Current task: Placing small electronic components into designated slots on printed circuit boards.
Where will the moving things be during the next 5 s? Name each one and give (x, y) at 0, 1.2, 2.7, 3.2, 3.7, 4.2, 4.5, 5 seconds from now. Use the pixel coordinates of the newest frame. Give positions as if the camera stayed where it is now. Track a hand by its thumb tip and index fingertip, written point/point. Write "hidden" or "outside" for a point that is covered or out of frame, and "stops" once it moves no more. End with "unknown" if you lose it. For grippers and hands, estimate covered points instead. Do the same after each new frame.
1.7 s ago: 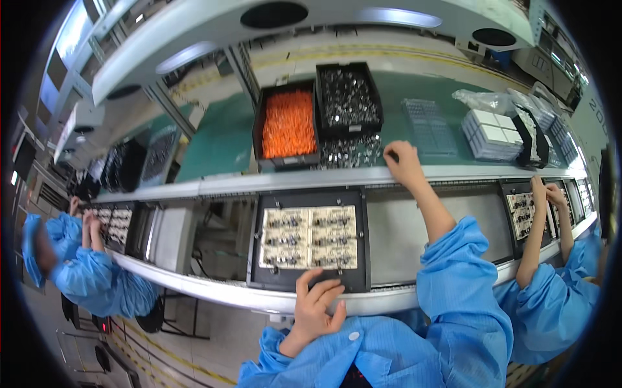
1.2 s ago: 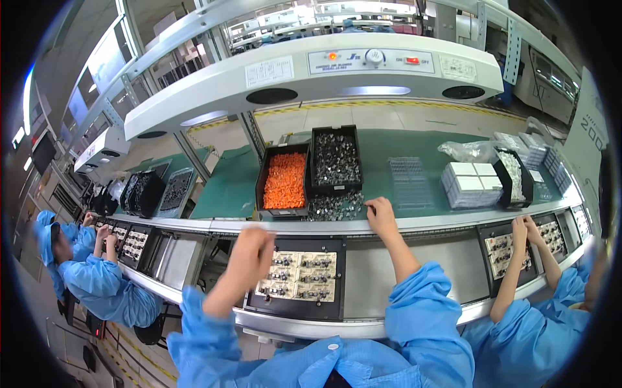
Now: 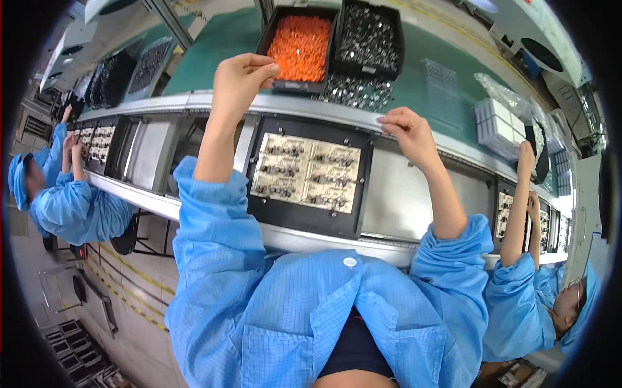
small orange capacitor: (276, 68) (265, 115) (316, 148) stops
small silver metal connector: hidden (385, 104) (397, 154) (394, 154) (353, 165) stops
left hand: (274, 67)/(273, 64) (268, 118)/(267, 111) (311, 151)/(310, 146) (317, 145)/(312, 139) (287, 44)/(283, 44) (289, 42)/(283, 44) (294, 47)/(287, 51) (307, 142)/(308, 137)
right hand: (387, 122)/(383, 117) (388, 106)/(388, 98) (403, 158)/(395, 148) (400, 155)/(392, 147) (364, 175)/(357, 164) (361, 176)/(356, 165) (389, 112)/(389, 100) (392, 100)/(390, 87)

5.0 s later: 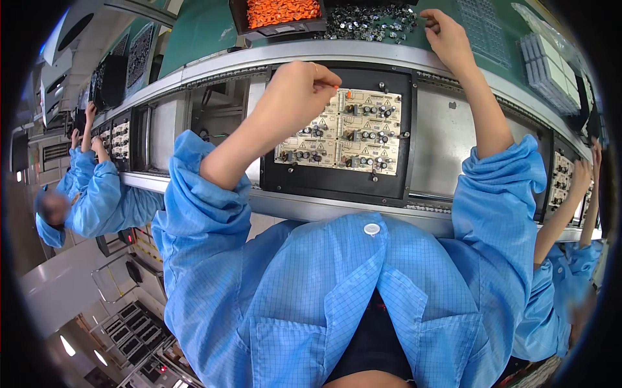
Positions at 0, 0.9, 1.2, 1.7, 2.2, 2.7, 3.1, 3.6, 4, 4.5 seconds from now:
small orange capacitor: (337, 87) (348, 118) stops
small orange capacitor: hidden hidden hidden hidden hidden (321, 87) (342, 141) (346, 146) stops
small silver metal connector: (425, 20) (449, 94) (428, 112) (388, 137) stops
small silver metal connector: hidden hidden hidden hidden hidden (379, 30) (394, 47) (437, 100) (424, 105) (393, 106)
left hand: (332, 90)/(333, 83) (345, 125)/(343, 122) (339, 89)/(330, 86) outside outside (316, 92)/(320, 85) (340, 149)/(339, 143) (343, 150)/(341, 145) (344, 150)/(342, 144) (261, 3)/(255, 1)
right hand: (429, 29)/(424, 15) (456, 97)/(448, 86) (435, 125)/(428, 111) (404, 154)/(393, 134) (410, 139)/(401, 125) (385, 34)/(381, 21) (404, 51)/(397, 40) (442, 107)/(439, 95) (429, 110)/(424, 100) (402, 111)/(395, 102)

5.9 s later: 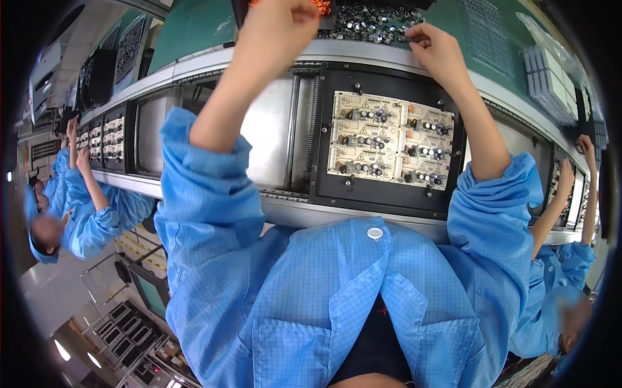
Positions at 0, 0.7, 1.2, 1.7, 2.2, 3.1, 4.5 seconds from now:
small orange capacitor: (317, 12) (347, 96) stops
small silver metal connector: (408, 38) (453, 113) (443, 112) (385, 115) stops
small silver metal connector: hidden hidden hidden hidden hidden (389, 31) (439, 111)
left hand: (315, 18)/(309, 16) (339, 100)/(336, 96) (343, 90)/(332, 86) outside outside (334, 121)/(338, 112) (336, 130)/(337, 126)
right hand: (413, 45)/(411, 33) (457, 109)/(453, 100) (450, 119)/(445, 112) (402, 129)/(390, 112) (407, 103)/(398, 88) (398, 33)/(389, 26) (447, 121)/(439, 109)

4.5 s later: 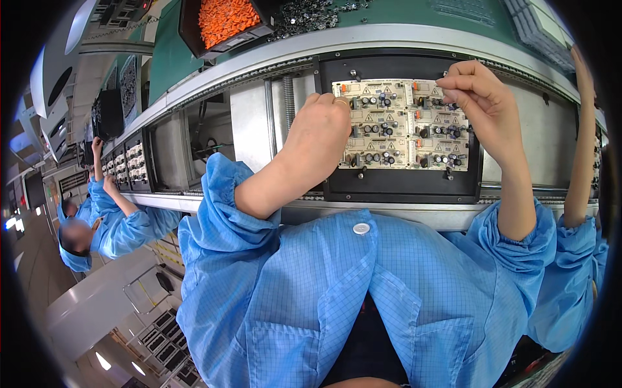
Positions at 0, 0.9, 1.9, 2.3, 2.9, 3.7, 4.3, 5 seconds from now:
small orange capacitor: hidden hidden hidden hidden hidden hidden (209, 9) (322, 158)
small silver metal connector: (441, 87) (390, 128) (391, 131) (391, 131) (391, 131) (391, 131) (391, 131) hidden
left hand: (341, 124)/(341, 120) (229, 2)/(224, 4) (221, 9)/(219, 2) (209, 9)/(214, 1) (218, 15)/(214, 12) (219, 6)/(214, 7) (208, 8)/(208, 7) (300, 163)/(312, 145)
right hand: (452, 96)/(441, 84) (415, 143)/(396, 127) (431, 93)/(428, 76) (427, 94)/(422, 79) (426, 97)/(420, 87) (419, 97)/(413, 88) (415, 92)/(410, 80) (335, 163)/(329, 150)

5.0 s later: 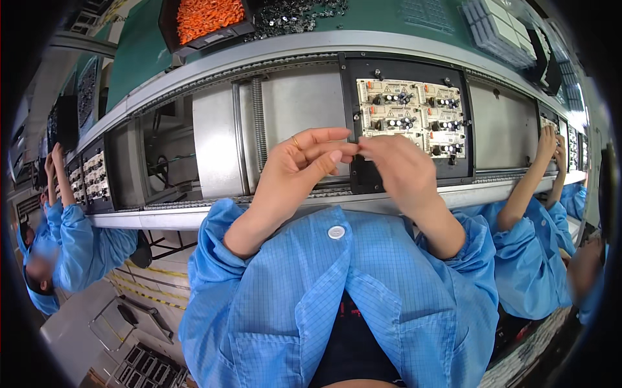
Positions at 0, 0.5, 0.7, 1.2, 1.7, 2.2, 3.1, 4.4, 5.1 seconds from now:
black pallet with circuit board panel: (95, 177) (95, 177) (98, 175) (98, 176) (99, 176) (95, 182) (108, 170) (245, 135) (245, 135)
small orange capacitor: (359, 148) (392, 132) (387, 136) (391, 136) (395, 138) hidden hidden hidden hidden
left hand: (340, 153)/(346, 136) (138, 159)/(120, 167) (136, 178)/(118, 194) (136, 180)/(117, 192) (134, 183)/(118, 193) (132, 187)/(118, 195) (145, 185)/(140, 184) (234, 22)/(244, 13) outside
right hand: (369, 153)/(367, 140) (398, 138)/(397, 134) (396, 138)/(399, 135) (393, 138)/(401, 139) (396, 139)/(400, 142) (371, 139)/(369, 130) (420, 104)/(423, 104) (366, 27)/(365, 20) (311, 88)/(299, 74)

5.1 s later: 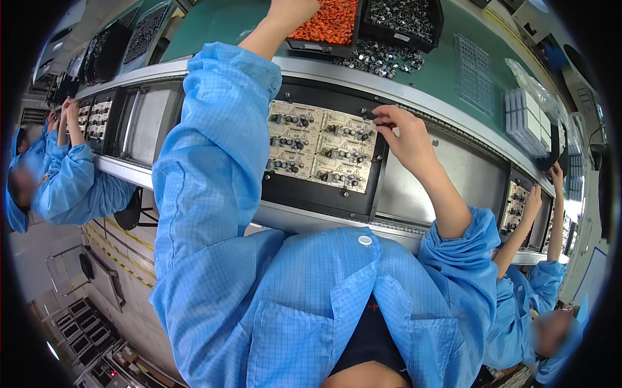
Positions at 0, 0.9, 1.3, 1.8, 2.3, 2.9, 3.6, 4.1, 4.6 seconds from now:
small orange capacitor: hidden hidden hidden hidden hidden (323, 63) (345, 235) (320, 110) (324, 116)
small silver metal connector: hidden (405, 79) (406, 104) (382, 129) (385, 134) (383, 133) (388, 131) (390, 130) (411, 126)
left hand: outside outside outside (290, 2)/outside outside (320, 64)/(320, 61) (342, 232)/(346, 229) (317, 111)/(316, 107) (322, 119)/(321, 113)
right hand: (382, 127)/(378, 112) (411, 82)/(409, 71) (410, 109)/(408, 103) (392, 133)/(388, 127) (391, 136)/(385, 130) (388, 135)/(382, 128) (394, 134)/(387, 126) (397, 132)/(390, 123) (419, 127)/(411, 118)

